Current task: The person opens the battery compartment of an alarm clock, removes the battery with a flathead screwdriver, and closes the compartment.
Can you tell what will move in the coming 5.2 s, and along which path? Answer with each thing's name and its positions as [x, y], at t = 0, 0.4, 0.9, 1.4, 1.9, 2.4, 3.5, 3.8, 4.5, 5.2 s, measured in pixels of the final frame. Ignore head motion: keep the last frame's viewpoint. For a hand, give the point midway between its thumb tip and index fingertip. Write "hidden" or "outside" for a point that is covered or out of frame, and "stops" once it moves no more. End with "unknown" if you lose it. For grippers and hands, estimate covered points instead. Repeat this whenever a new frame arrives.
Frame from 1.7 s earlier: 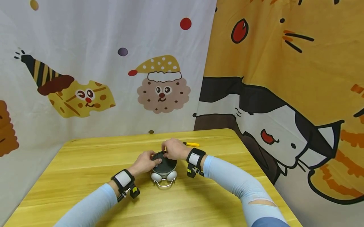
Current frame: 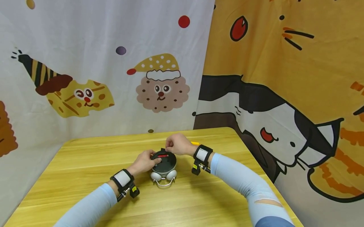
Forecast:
black battery cover: [165, 151] [169, 150] [173, 148] [180, 148] [190, 150] [196, 153] [204, 155] stops
right hand: [167, 151] [170, 149] [175, 148] [182, 149] [193, 150] [198, 152] [208, 155] [209, 156] [208, 155] [207, 152]

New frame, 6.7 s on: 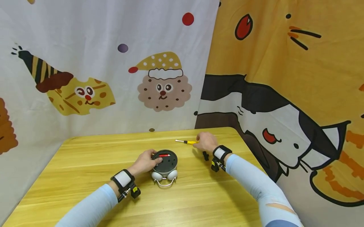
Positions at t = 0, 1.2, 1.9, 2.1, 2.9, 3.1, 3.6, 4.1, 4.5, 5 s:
right hand: [197, 144] [193, 144] [195, 147] [195, 147] [194, 145] [194, 145] [191, 144] [190, 142] [188, 141] [189, 138]

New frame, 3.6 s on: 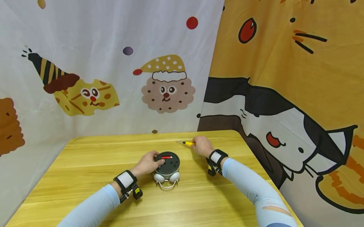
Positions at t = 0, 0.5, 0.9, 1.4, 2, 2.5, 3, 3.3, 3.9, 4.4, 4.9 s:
yellow-handled flathead screwdriver: [188, 143] [187, 142] [186, 142] [189, 140] [192, 137] [196, 140] [196, 137] [194, 136] [190, 135] [187, 138] [184, 141]
right hand: [193, 146] [192, 144] [190, 143] [191, 140] [196, 131] [197, 128] [196, 127] [195, 125] [190, 124] [187, 127] [185, 130]

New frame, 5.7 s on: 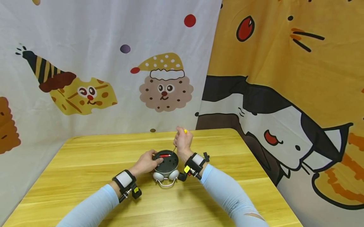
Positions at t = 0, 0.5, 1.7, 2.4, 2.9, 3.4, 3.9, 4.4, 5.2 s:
yellow-handled flathead screwdriver: [178, 143] [177, 145] [178, 146] [180, 147] [181, 147] [182, 147] [181, 145] [182, 145] [186, 140]
right hand: [180, 132] [178, 134] [182, 135] [185, 136] [188, 136] [189, 136] [188, 134] [189, 133] [189, 130]

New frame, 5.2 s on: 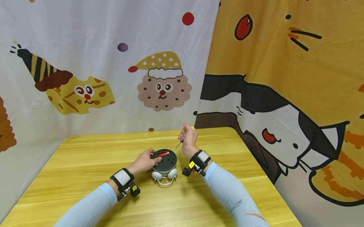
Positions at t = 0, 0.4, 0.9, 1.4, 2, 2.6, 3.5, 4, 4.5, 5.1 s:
yellow-handled flathead screwdriver: [184, 139] [186, 138] [191, 129] [194, 129] hidden hidden [213, 145] [216, 152] [217, 155] [217, 157]
right hand: [187, 129] [186, 129] [187, 131] [191, 131] [200, 131] [204, 132] [210, 140] [212, 142] [214, 144] [213, 147]

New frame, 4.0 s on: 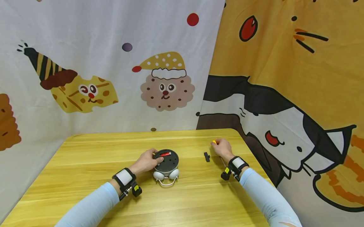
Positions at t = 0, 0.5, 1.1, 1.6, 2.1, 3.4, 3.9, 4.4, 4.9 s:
right hand: [215, 143] [216, 145] [215, 149] [216, 149] [216, 149] [207, 145] [201, 146] [194, 149] [183, 152]

